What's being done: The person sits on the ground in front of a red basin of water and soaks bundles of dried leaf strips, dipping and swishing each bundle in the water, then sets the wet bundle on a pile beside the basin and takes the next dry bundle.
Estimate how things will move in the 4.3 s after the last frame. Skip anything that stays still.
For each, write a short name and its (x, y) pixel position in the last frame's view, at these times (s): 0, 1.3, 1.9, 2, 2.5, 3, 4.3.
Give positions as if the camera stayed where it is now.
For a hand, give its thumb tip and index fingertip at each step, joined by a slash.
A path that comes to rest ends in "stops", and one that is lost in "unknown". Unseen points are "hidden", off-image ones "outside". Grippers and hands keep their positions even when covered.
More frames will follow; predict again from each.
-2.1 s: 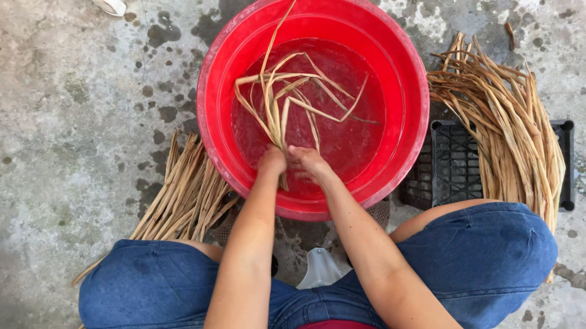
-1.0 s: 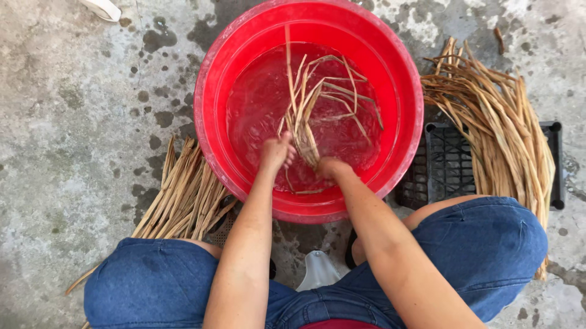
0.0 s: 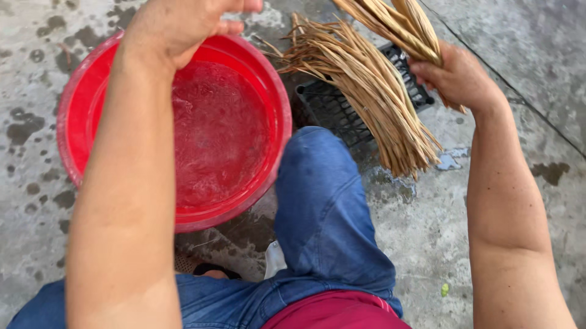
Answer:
bundle of dried leaf strips: hidden hidden hidden hidden (91, 280) (8, 296) (188, 101)
left hand: (247, 1)/(249, 4) (61, 276)/(52, 270) (144, 269)/(104, 266) (142, 270)/(115, 267) (99, 284)/(86, 282) (36, 298)/(20, 286) (189, 173)/(176, 163)
right hand: (411, 72)/(412, 69) (239, 109)/(221, 91) (246, 107)/(233, 91) (249, 106)/(238, 89) (244, 102)/(232, 84) (216, 116)/(192, 92) (208, 158)/(222, 144)

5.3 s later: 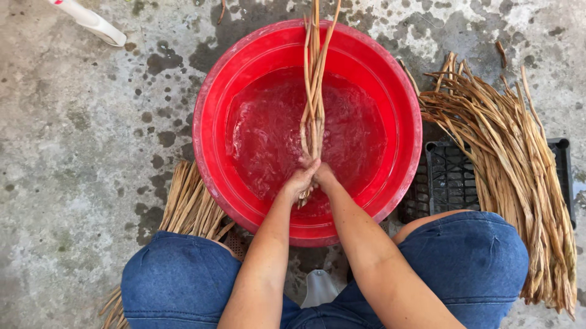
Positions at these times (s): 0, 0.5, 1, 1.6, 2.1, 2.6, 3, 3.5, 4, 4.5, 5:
bundle of dried leaf strips: (313, 101) (344, 150) (325, 89) (317, 101) (314, 99) (316, 96) (309, 120) (309, 119) (308, 117) (302, 113) (303, 107)
left hand: (321, 157)/(322, 174) (315, 206)/(310, 202) (301, 171)/(287, 162) (303, 179)/(303, 174) (278, 167)/(273, 162) (274, 186)/(272, 189) (231, 192)/(239, 188) (258, 191)/(259, 204) (209, 162)/(223, 155) (244, 156)/(253, 157) (265, 157)/(266, 166)
right hand: (298, 155)/(301, 165) (356, 102)/(350, 106) (340, 113)/(334, 114) (297, 158)/(302, 160) (303, 139)/(304, 147) (296, 131)/(293, 142) (374, 101)/(342, 109) (311, 117)/(307, 126) (291, 150)/(297, 156) (309, 132)/(304, 137) (271, 145)/(268, 152)

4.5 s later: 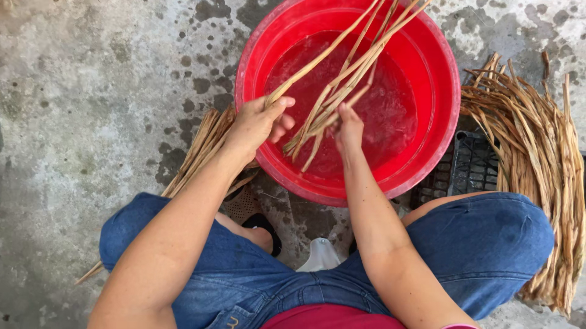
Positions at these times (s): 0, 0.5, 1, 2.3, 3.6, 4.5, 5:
bundle of dried leaf strips: (343, 78) (348, 69) (345, 80) (209, 31) (307, 82) (308, 87) (276, 79)
left hand: (285, 103)/(291, 107) (301, 112)/(299, 123) (287, 140)/(289, 142) (211, 84)/(222, 79) (299, 119)/(304, 122) (289, 118)/(286, 126) (250, 114)/(258, 120)
right hand: (341, 104)/(336, 107) (309, 102)/(304, 108) (339, 94)/(330, 98) (338, 102)/(336, 110) (312, 99)/(304, 97) (295, 105)/(295, 113) (394, 92)/(380, 93)

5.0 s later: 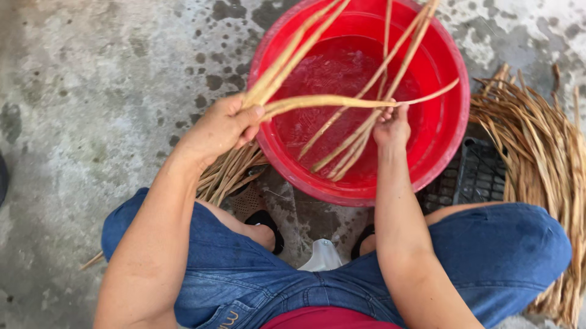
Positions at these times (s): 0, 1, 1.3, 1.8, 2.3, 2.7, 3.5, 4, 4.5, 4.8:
bundle of dried leaf strips: (288, 78) (339, 75) (341, 68) (332, 62) (279, 67) (310, 85) (235, 42) (280, 78) (315, 76) (324, 79)
left hand: (263, 108)/(270, 115) (321, 111)/(311, 101) (332, 110)/(327, 118) (296, 115)/(298, 121) (286, 103)/(290, 96) (305, 119)/(301, 107) (253, 71)/(260, 62) (292, 118)/(290, 115) (302, 113)/(303, 110) (307, 121)/(304, 130)
right hand: (403, 97)/(389, 97) (328, 95)/(327, 95) (339, 94)/(335, 104) (412, 98)/(399, 103) (352, 140)/(357, 145) (333, 104)/(325, 107) (395, 110)/(384, 116) (341, 130)/(339, 132) (317, 103)/(315, 99) (314, 102)/(308, 108)

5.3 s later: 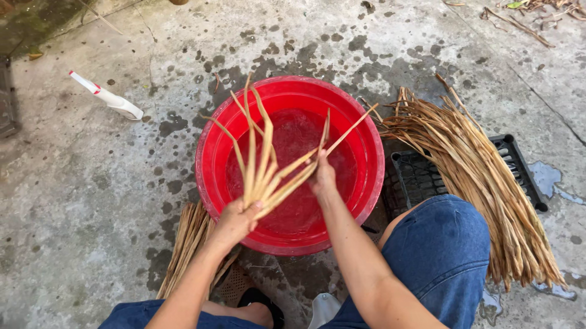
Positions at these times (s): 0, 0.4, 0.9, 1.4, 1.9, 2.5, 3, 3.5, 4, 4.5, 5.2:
bundle of dried leaf strips: (266, 164) (265, 158) (306, 150) (283, 156) (284, 151) (281, 174) (470, 102) (480, 169) hidden hidden hidden
left hand: (257, 202)/(263, 204) (273, 207)/(268, 226) (274, 215)/(274, 223) (306, 209)/(295, 199) (300, 186)/(286, 192) (275, 152)/(276, 151) (325, 101)/(333, 91) (220, 136)/(222, 127) (152, 175)/(147, 164) (138, 258)/(129, 253) (194, 263)/(183, 258)
right hand: (317, 145)/(308, 152) (261, 178)/(252, 178) (347, 127)/(328, 127) (281, 193)/(281, 197) (290, 215)/(286, 215) (326, 188)/(324, 188) (528, 181)/(523, 175) (513, 245)/(529, 242) (408, 137)/(409, 117) (345, 153)/(340, 138) (344, 157)/(340, 142)

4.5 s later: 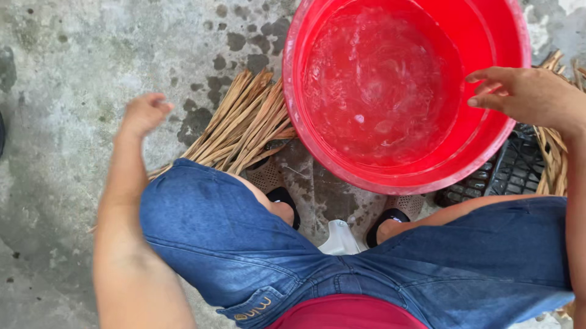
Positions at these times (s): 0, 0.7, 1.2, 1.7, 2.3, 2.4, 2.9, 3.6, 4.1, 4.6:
bundle of dried leaf strips: hidden (223, 126) (179, 99) (167, 105) (413, 2) (393, 35) (361, 67) (391, 68) (409, 113) (483, 44)
left hand: (177, 105)/(167, 94) (227, 136)/(218, 125) (192, 107)/(185, 96) (244, 93)/(266, 65) (438, 64)/(469, 48) (383, 76)/(400, 63) (365, 122)/(358, 118) (368, 129)/(369, 134) (395, 170)/(382, 163) (388, 124)/(384, 114)
right hand: (469, 103)/(471, 81) (467, 108)/(469, 87) (466, 103)/(468, 79) (426, 120)/(465, 42) (394, 76)/(404, 55) (391, 97)/(417, 76) (360, 105)/(354, 111) (370, 103)/(361, 108) (397, 99)/(394, 98) outside

